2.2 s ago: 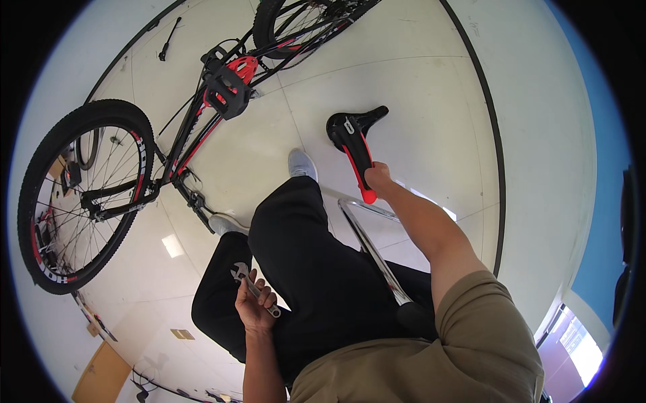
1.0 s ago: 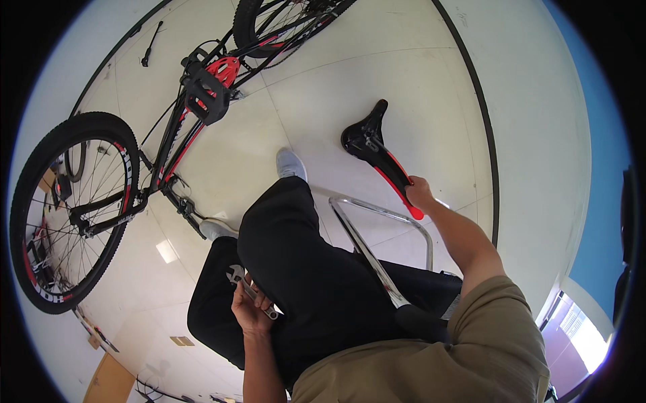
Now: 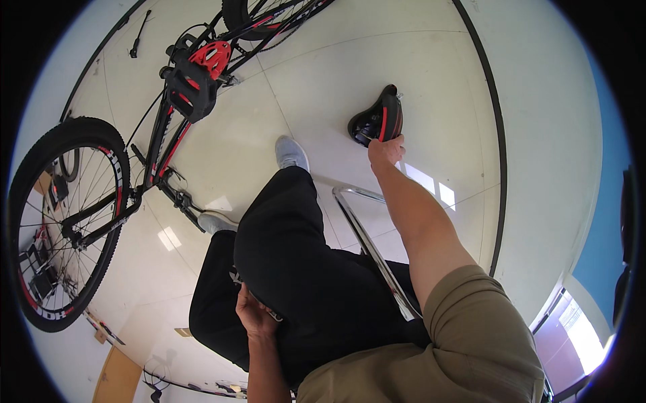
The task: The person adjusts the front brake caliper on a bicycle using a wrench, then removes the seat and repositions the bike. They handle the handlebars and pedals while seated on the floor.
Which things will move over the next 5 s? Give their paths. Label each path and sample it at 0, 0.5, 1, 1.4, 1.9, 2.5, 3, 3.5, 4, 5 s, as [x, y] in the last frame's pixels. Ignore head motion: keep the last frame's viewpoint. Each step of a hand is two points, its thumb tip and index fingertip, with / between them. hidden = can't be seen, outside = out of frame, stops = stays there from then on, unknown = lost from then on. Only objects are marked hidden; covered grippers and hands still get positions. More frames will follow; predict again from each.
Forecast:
black and red mountain bike: [176, 123] [176, 123] [176, 123] [176, 123] [176, 123] [176, 123] [174, 129] [160, 139] [177, 118] [176, 124]
silver adjustable wrench: [254, 296] [255, 296] [184, 285] [168, 209] [366, 177] [340, 177] hidden hidden hidden hidden
left hand: [245, 283]/[254, 282] [245, 283]/[255, 270] [165, 281]/[164, 256] [198, 180]/[220, 134] [168, 292]/[162, 279] [169, 311]/[169, 286] [157, 310]/[154, 291] unknown
right hand: [376, 143]/[401, 138] [362, 155]/[388, 146] [297, 156]/[290, 146] [252, 201]/[232, 173] [361, 175]/[361, 179] [332, 134]/[332, 138] [192, 88]/[190, 84] [197, 103]/[200, 92] [196, 126]/[197, 115] [211, 129]/[209, 125]

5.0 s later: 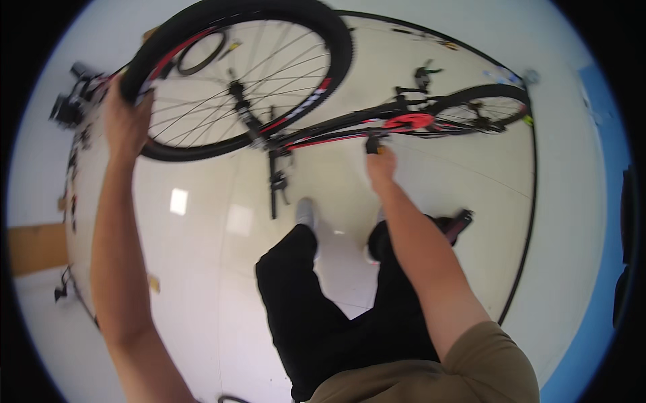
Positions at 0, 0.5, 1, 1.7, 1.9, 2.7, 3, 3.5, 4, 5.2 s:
black and red mountain bike: [343, 129] [336, 126] [335, 133] [332, 133] [336, 133] [331, 133] [333, 128] [339, 125] [339, 124] [329, 150]
left hand: [149, 89]/[130, 74] [215, 179]/[173, 160] [297, 272]/[285, 256] [279, 290]/[254, 276] [259, 279]/[223, 271] [133, 133]/[89, 136] [145, 113]/[97, 126] [157, 153]/[154, 145] [295, 220]/[282, 220] [328, 257]/[325, 256]
right hand: [373, 156]/[372, 153] [388, 135]/[393, 128] [386, 127]/[399, 114] [432, 161]/[420, 148] [448, 169]/[437, 162] [331, 238]/[334, 224] [308, 244]/[310, 230] [308, 244]/[307, 231] [301, 274]/[297, 264] [307, 260]/[302, 252]

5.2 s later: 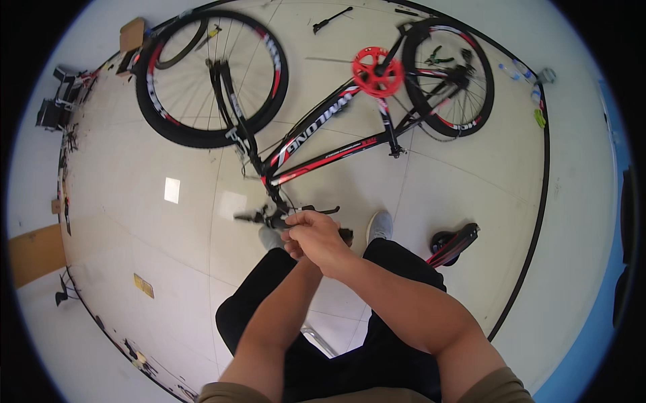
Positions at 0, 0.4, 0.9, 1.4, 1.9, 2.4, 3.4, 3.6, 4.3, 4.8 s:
black and red mountain bike: [325, 131] [322, 145] [314, 150] [316, 151] [310, 161] [295, 173] [262, 123] [260, 121] [267, 123] [260, 116]
left hand: [323, 242]/[321, 242] [327, 244]/[324, 240] [324, 242]/[323, 235] [301, 243]/[300, 229] [284, 242]/[276, 231] [257, 238]/[253, 238] [145, 82]/[128, 91] [139, 76]/[123, 86] [136, 100]/[154, 66] [119, 190]/[127, 164]
right hand: [295, 231]/[290, 222] [289, 220]/[282, 211] [295, 225]/[289, 221] [327, 205]/[321, 197] [349, 154]/[345, 159] [334, 149]/[332, 153] [262, 115]/[273, 123] [252, 102]/[262, 113] [254, 95]/[268, 107] [258, 94]/[275, 106]

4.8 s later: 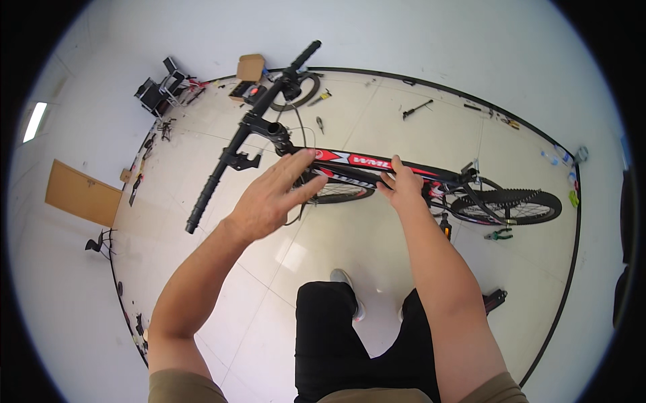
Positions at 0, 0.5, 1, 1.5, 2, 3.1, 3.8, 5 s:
left hand: [290, 188]/[319, 172] [229, 181]/[224, 163] [246, 188]/[238, 169] [243, 189]/[235, 171] [242, 181]/[235, 164] [234, 179]/[229, 163] [236, 175]/[231, 159] [209, 180]/[207, 173]
right hand: [394, 156]/[399, 168] [399, 153]/[397, 164] [401, 153]/[400, 164] [398, 153]/[399, 164] [399, 160]/[398, 173] [434, 234]/[438, 227] [415, 227]/[418, 223] [400, 235]/[399, 228]

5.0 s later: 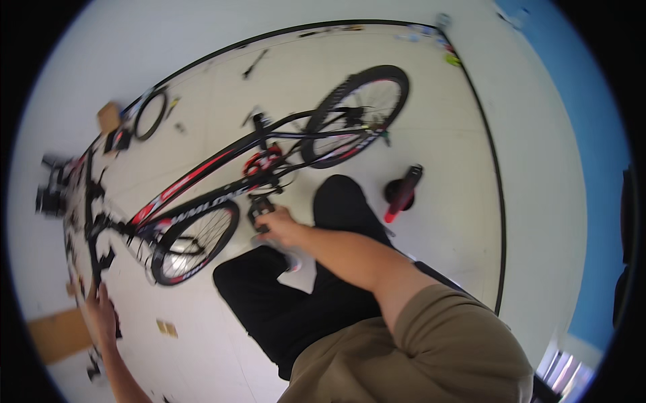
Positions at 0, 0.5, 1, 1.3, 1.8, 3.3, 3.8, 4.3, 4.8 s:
black and red mountain bike: [210, 186] [213, 177] [205, 189] [201, 186] [194, 192] [194, 187] [207, 181] [210, 180] [212, 179]
left hand: [99, 285]/[97, 278] [102, 280]/[98, 271] [104, 283]/[103, 277] [106, 276]/[105, 269] [112, 283]/[101, 268] [112, 279]/[101, 261] [100, 281]/[84, 271] [209, 165]/[194, 153] [224, 161]/[207, 162]
right hand: [255, 223]/[255, 214] [260, 212]/[261, 209] [262, 211]/[263, 210] [267, 208]/[267, 209] [273, 205]/[274, 205] [279, 191]/[282, 196] [272, 201]/[273, 205] [275, 202]/[276, 205] [304, 192]/[317, 177]

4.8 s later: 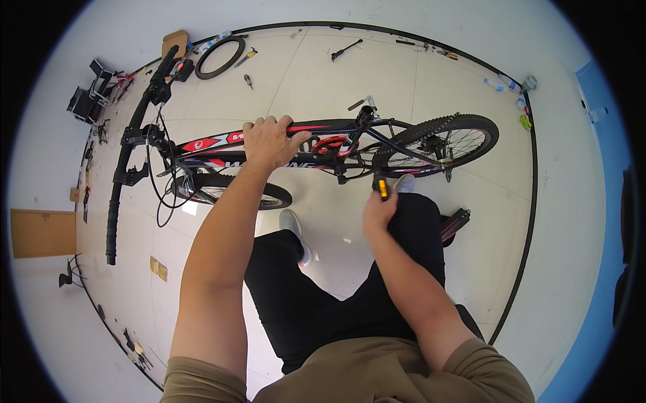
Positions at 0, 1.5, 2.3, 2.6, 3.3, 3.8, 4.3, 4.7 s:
black and red mountain bike: [283, 146] [285, 145] [297, 145] [306, 143] [297, 145] [308, 143] stops
left hand: [307, 134]/[286, 127] [307, 134]/[286, 127] [304, 139]/[282, 128] [299, 139]/[279, 129] [291, 119]/[281, 131] stops
right hand: [366, 195]/[382, 186] [324, 223]/[317, 217] [401, 151]/[394, 145] [394, 151]/[387, 147] [387, 156]/[381, 160] [408, 134]/[408, 148] [444, 116]/[439, 115] [389, 167]/[384, 163]

